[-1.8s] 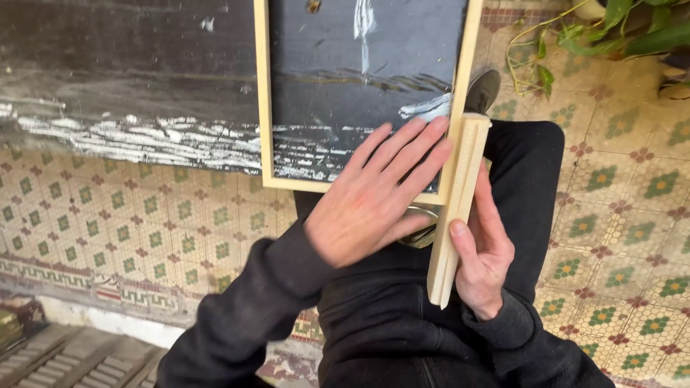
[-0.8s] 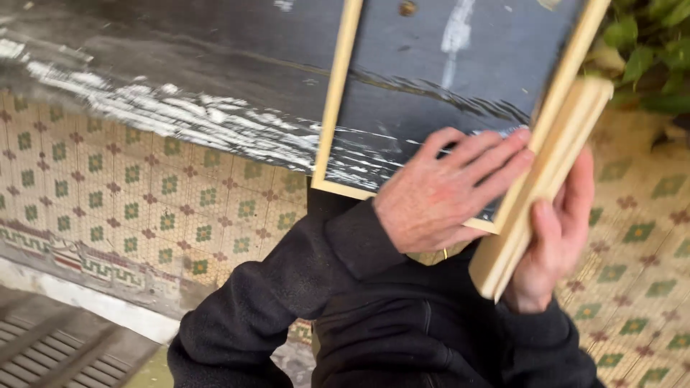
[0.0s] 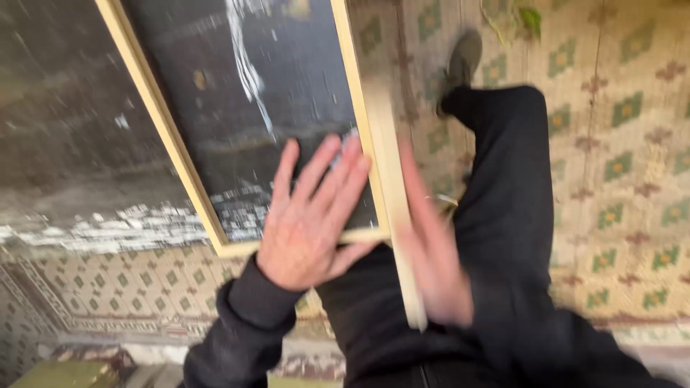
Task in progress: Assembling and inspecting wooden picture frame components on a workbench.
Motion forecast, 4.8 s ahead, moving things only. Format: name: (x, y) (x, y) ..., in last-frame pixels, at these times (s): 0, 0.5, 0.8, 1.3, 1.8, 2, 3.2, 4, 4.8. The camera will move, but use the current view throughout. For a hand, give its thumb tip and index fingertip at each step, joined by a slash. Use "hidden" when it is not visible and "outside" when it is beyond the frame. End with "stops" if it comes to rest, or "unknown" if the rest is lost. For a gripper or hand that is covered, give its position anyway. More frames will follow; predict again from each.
rectangular wooden picture frame: (264, 97) (282, 99) (263, 126) (269, 127) (268, 109) (274, 105) (270, 91) (260, 97) (275, 117)
wooden sanding block: (397, 203) (406, 172) (395, 276) (372, 137) outside (373, 171) (373, 21) outside outside
left hand: (382, 239)/(366, 154) (393, 233)/(372, 153) (390, 246)/(364, 161) (394, 255)/(362, 167) (381, 253)/(362, 166) (381, 247)/(358, 161) (389, 243)/(369, 162) (386, 247)/(366, 164) (375, 257)/(364, 166)
right hand: (380, 128)/(392, 54) (401, 170)/(408, 103) (387, 260)/(403, 182) (366, 146)/(384, 61) outside (352, 152)/(375, 69) (370, 46)/outside outside outside

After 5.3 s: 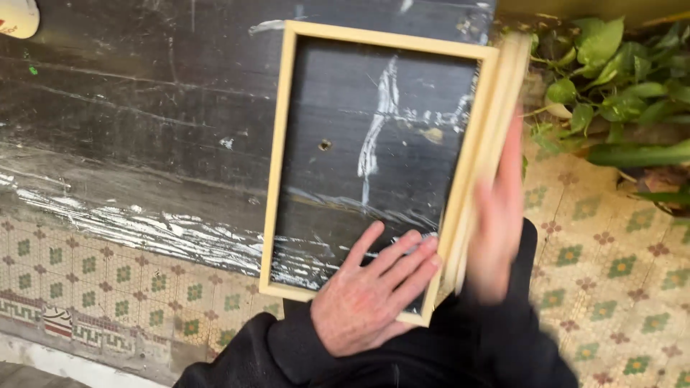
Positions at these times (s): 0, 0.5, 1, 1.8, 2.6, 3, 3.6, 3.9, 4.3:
rectangular wooden picture frame: (369, 172) (373, 177) (367, 165) (359, 175) (355, 212) (353, 208) (369, 184) (362, 183) (361, 186)
wooden sanding block: (486, 162) (476, 208) (492, 111) (466, 232) (453, 309) (437, 358) (492, 135) (467, 256) (473, 219)
left hand: (413, 333)/(435, 258) (416, 326)/(435, 252) (414, 329)/(435, 255) (410, 336)/(432, 261) (409, 348)/(429, 273) (421, 349)/(433, 271) (412, 347)/(438, 273) (413, 341)/(434, 267) (412, 348)/(435, 272)
right hand: (486, 160)/(517, 94) (475, 190)/(505, 128) (499, 98)/(527, 39) (466, 232)/(490, 171) (449, 302)/(477, 248) (433, 361)/(472, 293) (492, 158)/(524, 92) (461, 246)/(492, 189) (472, 210)/(500, 152)

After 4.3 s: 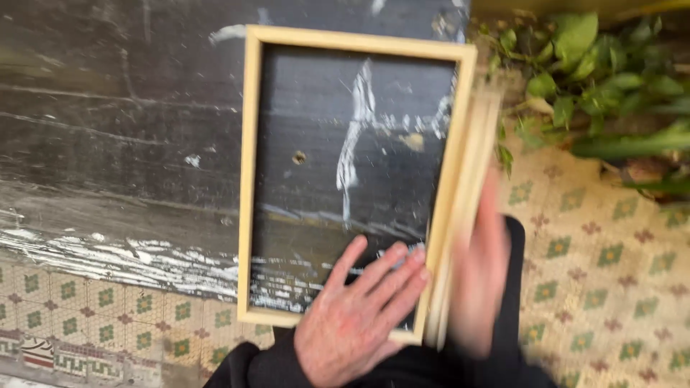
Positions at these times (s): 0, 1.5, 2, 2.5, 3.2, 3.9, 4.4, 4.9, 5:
rectangular wooden picture frame: (346, 183) (345, 188) (350, 186) (325, 185) (353, 167) (351, 167) (351, 178) (339, 205) (333, 192)
wooden sanding block: (464, 216) (455, 237) (469, 213) (515, 140) (489, 114) (451, 265) (472, 185) (453, 202) (445, 214)
left hand: (401, 353)/(424, 272) (397, 351)/(420, 276) (395, 354)/(422, 275) (390, 311)/(399, 276) (404, 335)/(428, 254) (408, 339)/(422, 257) (408, 338)/(422, 261) (409, 354)/(422, 275) (406, 352)/(418, 275)
right hand: (463, 206)/(490, 145) (494, 134)/(511, 65) (465, 200)/(501, 134) (523, 151)/(543, 100) (490, 131)/(522, 68) (443, 259)/(478, 201) (482, 192)/(505, 137) (456, 254)/(488, 217) (448, 282)/(481, 242)

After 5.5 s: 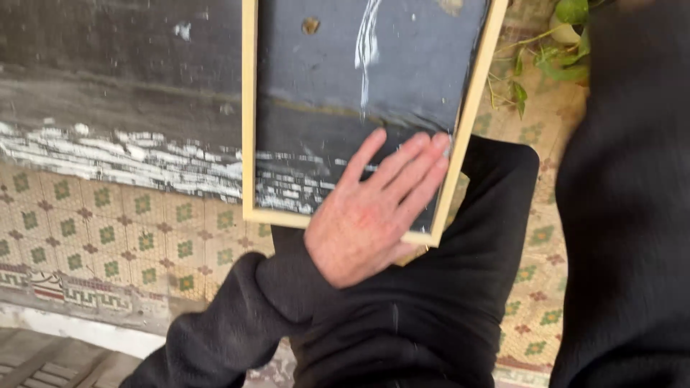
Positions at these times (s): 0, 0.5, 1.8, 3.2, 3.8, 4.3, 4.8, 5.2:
rectangular wooden picture frame: (359, 70) (375, 64) (370, 87) (315, 84) (329, 89) (335, 87) (313, 92) (306, 87)
wooden sanding block: (523, 139) (548, 178) (565, 206) (466, 239) (470, 237) (469, 205) (470, 175) (482, 136)
left hand: (418, 249)/(444, 157) (422, 242)/(452, 149) outside (152, 92)/(146, 88) (435, 223)/(465, 166) (437, 220)/(458, 162) (422, 224)/(444, 158) (418, 224)/(441, 155)
right hand: (568, 4)/outside (548, 176)/(572, 142) (576, 212)/(602, 169) (463, 255)/(488, 201) (478, 253)/(500, 195) (467, 224)/(490, 165) (464, 161)/(508, 97) (468, 157)/(513, 90)

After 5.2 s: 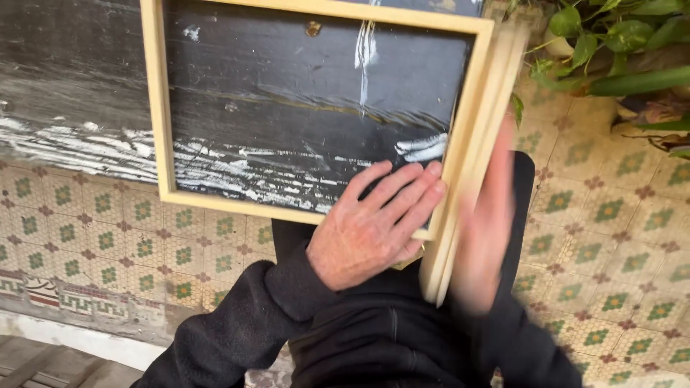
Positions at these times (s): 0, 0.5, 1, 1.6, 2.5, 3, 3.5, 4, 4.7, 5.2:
rectangular wooden picture frame: (310, 113) (307, 113) (306, 117) (301, 115) (301, 118) (306, 115) (301, 118) (305, 120) (320, 126) (351, 123)
wooden sanding block: (475, 162) (450, 237) (476, 135) (474, 117) (447, 236) (462, 190) (487, 75) (487, 84) (478, 103) (499, 166)
left hand: (417, 241)/(438, 178) (417, 240)/(438, 181) (417, 244)/(438, 181) (412, 243)/(432, 179) (414, 240)/(434, 184) (414, 239)/(435, 182) (416, 245)/(438, 182) (415, 251)/(439, 186) (421, 248)/(440, 187) (436, 240)/(433, 189)
right hand: (462, 182)/(504, 118) (453, 217)/(492, 154) (471, 142)/(507, 77) (475, 136)/(494, 76) (440, 220)/(485, 152) (456, 189)/(496, 130) (477, 103)/(516, 36) (474, 120)/(517, 55) (473, 125)/(505, 60) (506, 176)/(514, 133)

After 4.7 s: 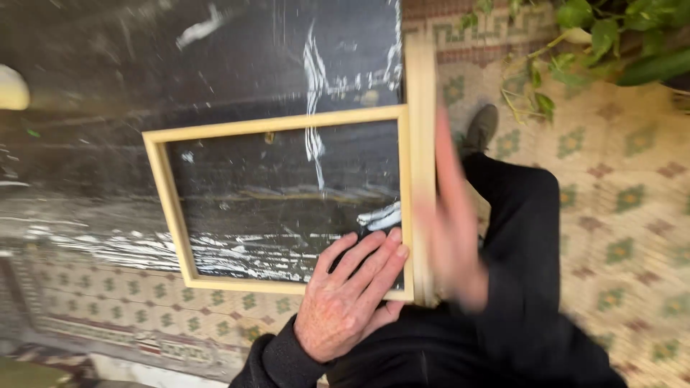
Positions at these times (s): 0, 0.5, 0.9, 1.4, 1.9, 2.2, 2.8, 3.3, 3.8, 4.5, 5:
rectangular wooden picture frame: (289, 205) (314, 198) (310, 186) (273, 194) (267, 206) (272, 208) (259, 214) (279, 195) (305, 189) (296, 198) (340, 240)
wooden sanding block: (422, 167) (489, 203) (468, 251) (414, 181) (398, 285) (420, 159) (406, 314) (526, 176) (549, 234) (570, 253) (579, 281)
left hand: (400, 303)/(402, 246) (415, 293)/(405, 244) (406, 280)/(401, 234) (396, 294)/(395, 238) (393, 297)/(390, 238) (392, 298)/(392, 239) (397, 302)/(390, 247) (395, 300)/(391, 243) (418, 309)/(434, 288) (335, 74)/(316, 11) (290, 168)/(285, 152)
right hand: (419, 189)/(440, 124) (496, 214)/(503, 166) (472, 282)/(492, 226) (406, 222)/(436, 162) (393, 268)/(411, 214) (411, 185)/(446, 118) (405, 321)/(409, 286) (523, 173)/(552, 130) (540, 240)/(573, 196) (557, 262)/(592, 215) (578, 296)/(612, 233)

